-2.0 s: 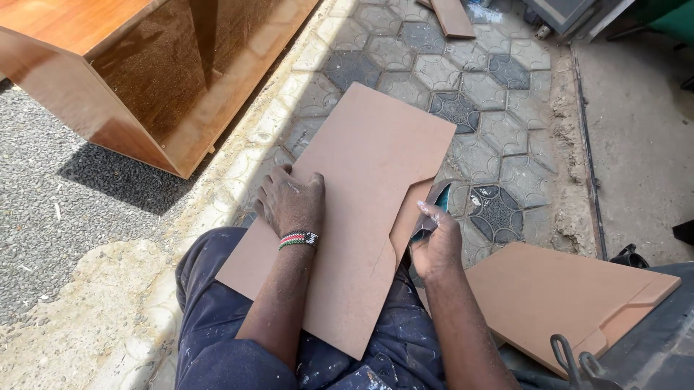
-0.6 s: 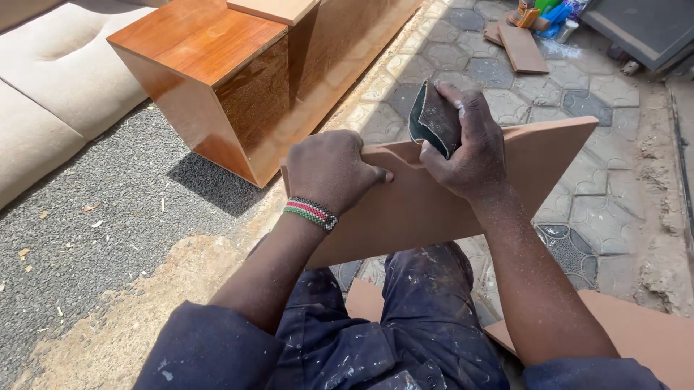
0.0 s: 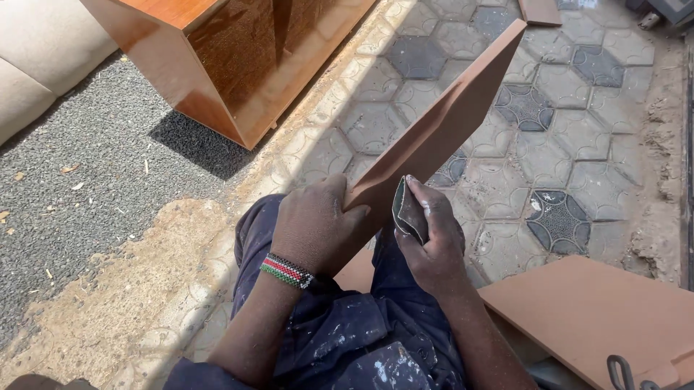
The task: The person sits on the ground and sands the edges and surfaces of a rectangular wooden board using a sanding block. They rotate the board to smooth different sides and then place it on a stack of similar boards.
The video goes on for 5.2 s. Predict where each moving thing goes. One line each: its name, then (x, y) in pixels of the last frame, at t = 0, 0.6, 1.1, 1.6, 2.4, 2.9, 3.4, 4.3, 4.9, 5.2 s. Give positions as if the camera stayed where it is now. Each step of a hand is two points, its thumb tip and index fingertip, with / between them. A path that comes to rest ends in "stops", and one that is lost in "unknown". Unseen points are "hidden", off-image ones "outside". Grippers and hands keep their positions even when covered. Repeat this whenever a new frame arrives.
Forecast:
tan wooden board with recessed handle: (418, 163) (410, 163) (401, 177) (413, 188) (420, 191) (394, 188) (388, 203) (386, 204) (394, 196) (393, 203)
folded dark sandpaper: (410, 211) (393, 225) (397, 221) (440, 195) (472, 163) (408, 215) (432, 192) (422, 203) (411, 208) (425, 194)
left hand: (365, 209)/(338, 205) (359, 238)/(365, 221) (353, 247)/(366, 222) (352, 263)/(370, 245) (370, 231)/(370, 230) (351, 238)/(362, 225) (355, 248)/(365, 232) (358, 251)/(369, 238) (360, 248)/(377, 229) (358, 248)/(375, 231)
right hand: (397, 228)/(409, 180) (392, 231)/(380, 194) (389, 227)/(385, 202) (416, 207)/(429, 164) (431, 169)/(442, 126) (390, 206)/(406, 209) (408, 177)/(427, 185) (394, 200)/(412, 203) (386, 215)/(405, 212) (400, 190)/(419, 190)

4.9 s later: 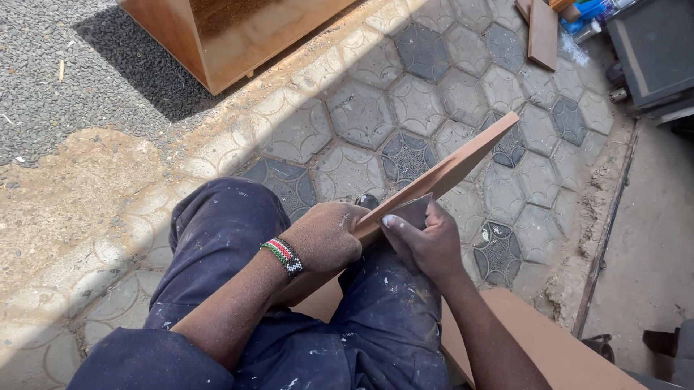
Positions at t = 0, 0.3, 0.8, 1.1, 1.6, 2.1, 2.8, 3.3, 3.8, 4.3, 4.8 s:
tan wooden board with recessed handle: (399, 206) (395, 213) (396, 210) (390, 211) (387, 215) (383, 216) (309, 149) (318, 165) (367, 198) (334, 173) (297, 195)
folded dark sandpaper: (409, 222) (426, 212) (461, 196) (440, 205) (422, 211) (446, 197) (401, 204) (379, 254) (401, 280) (429, 267) (445, 270)
left hand: (349, 252)/(369, 234) (347, 251)/(366, 236) (346, 252)/(363, 236) (347, 252)/(349, 243) (351, 248)/(352, 236) (343, 246)/(356, 229) (326, 196)/(316, 176) (348, 229)/(330, 204) (356, 229)/(356, 237) (367, 214)/(370, 246) (341, 243)/(349, 246)
right hand: (382, 222)/(401, 224) (404, 200)/(421, 205) (439, 184)/(458, 193) (424, 198)/(440, 203) (402, 205)/(423, 213) (424, 183)/(452, 197) (393, 218)/(394, 183) (377, 271)/(374, 240) (403, 292)/(396, 266) (425, 270)/(421, 254) (446, 276)/(467, 282)

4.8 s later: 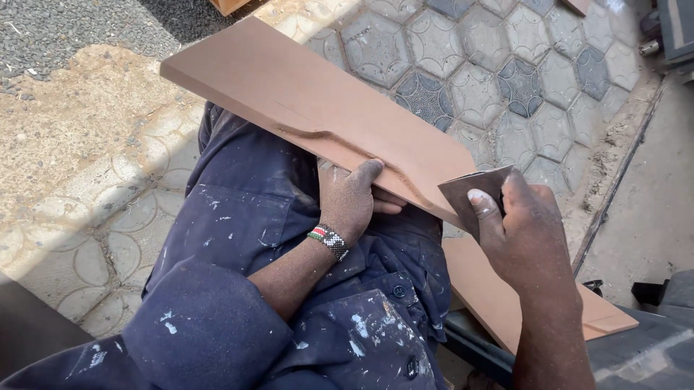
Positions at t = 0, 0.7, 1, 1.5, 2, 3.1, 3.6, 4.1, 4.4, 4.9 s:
tan wooden board with recessed handle: (331, 114) (316, 97) (305, 92) (309, 96) stops
folded dark sandpaper: (475, 195) (447, 192) (450, 185) (434, 181) (431, 173) (458, 199) (433, 181) (425, 173) (426, 174) (434, 181)
left hand: (374, 166)/(378, 171) (369, 152)/(370, 160) (363, 152)/(365, 159) (364, 155)/(368, 168) (365, 157)/(371, 173) (363, 155)/(363, 170) (364, 161)/(366, 176) (366, 159)/(371, 175) stops
right hand: (477, 200)/(496, 206) (419, 191)/(464, 213) (428, 192)/(469, 194) (402, 184)/(443, 187) (405, 182)/(443, 186) (426, 201)/(461, 202) (405, 189)/(439, 195) (400, 183)/(424, 183) (400, 181)/(426, 184) (417, 190)/(443, 184)

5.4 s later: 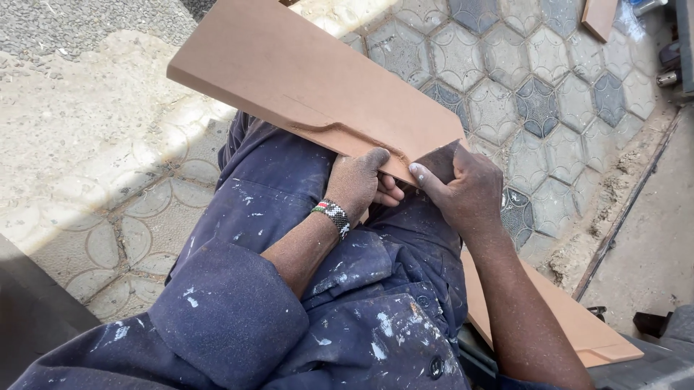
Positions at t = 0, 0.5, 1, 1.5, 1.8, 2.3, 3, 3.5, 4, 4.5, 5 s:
tan wooden board with recessed handle: (325, 92) (327, 89) (338, 121) (341, 117) (361, 109) (382, 117) (355, 95) (416, 82) (458, 96) (411, 111) (426, 102)
folded dark sandpaper: (437, 166) (436, 166) (417, 227) (503, 243) (457, 238) (411, 237) (528, 209) (441, 237) (429, 228) (430, 211) (417, 237)
left hand: (384, 154)/(387, 173) (385, 155)/(390, 171) (400, 206)/(408, 201) (404, 180)/(417, 200) (423, 168)/(435, 187) (418, 156)/(427, 167) (395, 137)/(393, 147) (409, 113)/(415, 102) (472, 121)/(440, 136) (416, 125)/(414, 94) (421, 149)/(423, 107)
right hand: (414, 170)/(449, 173) (420, 170)/(454, 161) (436, 245)/(425, 214) (503, 256)/(499, 246) (462, 259)/(460, 246) (422, 250)/(422, 247) (508, 207)/(519, 180) (440, 217)/(434, 194) (436, 199)/(433, 208) (428, 175)/(430, 187) (412, 207)/(408, 223)

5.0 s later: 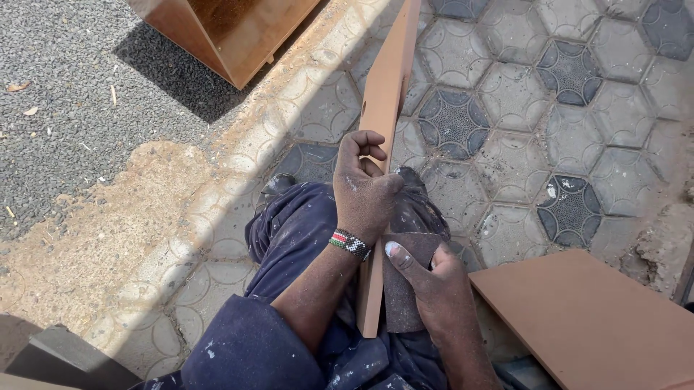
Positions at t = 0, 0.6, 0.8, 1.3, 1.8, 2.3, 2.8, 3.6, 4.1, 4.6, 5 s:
tan wooden board with recessed handle: (382, 135) (380, 144) (379, 142) (379, 146) (378, 140) (379, 146) (376, 155) (372, 157) (371, 152) stops
folded dark sandpaper: (410, 276) (412, 272) (406, 251) (407, 244) (404, 264) (405, 259) (400, 242) (406, 254) (401, 262) (402, 252) (398, 262)
left hand: (392, 183)/(380, 142) (393, 144)/(380, 108) (389, 146)/(381, 113) (389, 151)/(381, 122) (390, 148)/(378, 123) (391, 152)/(379, 130) (383, 155)/(375, 133) (378, 164)/(370, 140) (376, 161)/(367, 139) stops
right hand: (396, 248)/(401, 260) (400, 241)/(405, 249) (384, 218)/(401, 225) (391, 211)/(401, 220) (396, 234)/(402, 246) (398, 229)/(399, 231) (388, 213)/(397, 226) (394, 219)/(404, 235) (381, 228)/(402, 240) (384, 217)/(405, 232) (382, 230)/(402, 242)

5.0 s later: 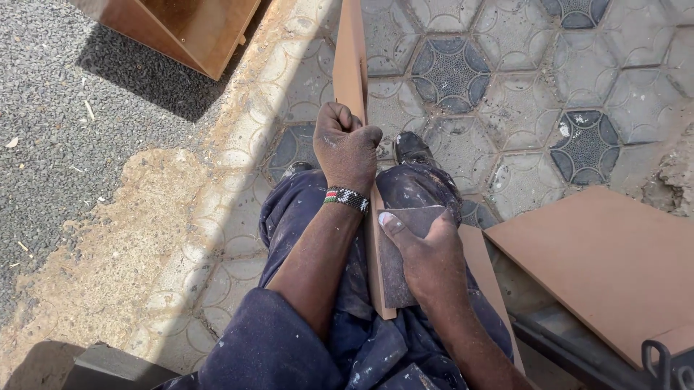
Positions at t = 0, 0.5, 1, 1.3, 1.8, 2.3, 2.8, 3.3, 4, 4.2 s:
tan wooden board with recessed handle: (361, 135) (362, 139) (356, 151) (363, 143) (396, 111) (480, 139) (509, 170) (429, 167) (414, 160) (398, 158)
folded dark sandpaper: (407, 252) (402, 230) (403, 275) (423, 254) (446, 213) (389, 240) (444, 261) (464, 200) (593, 118) (583, 103)
left hand: (371, 141)/(349, 128) (369, 139)/(348, 131) (357, 133)/(330, 122) (358, 111)/(330, 101) (395, 107)/(361, 82) (498, 93)/(560, 25) (562, 131)/(690, 74) (495, 89)/(529, 84) (458, 77)/(424, 59) (469, 67)/(417, 59)
right hand: (384, 221)/(408, 228) (388, 199)/(398, 221) (382, 246)/(401, 253) (420, 210)/(415, 225) (447, 189)/(443, 177) (388, 228)/(398, 208) (440, 257)/(453, 225) (470, 184)/(476, 156) (568, 65)/(617, 86) (545, 63)/(593, 83)

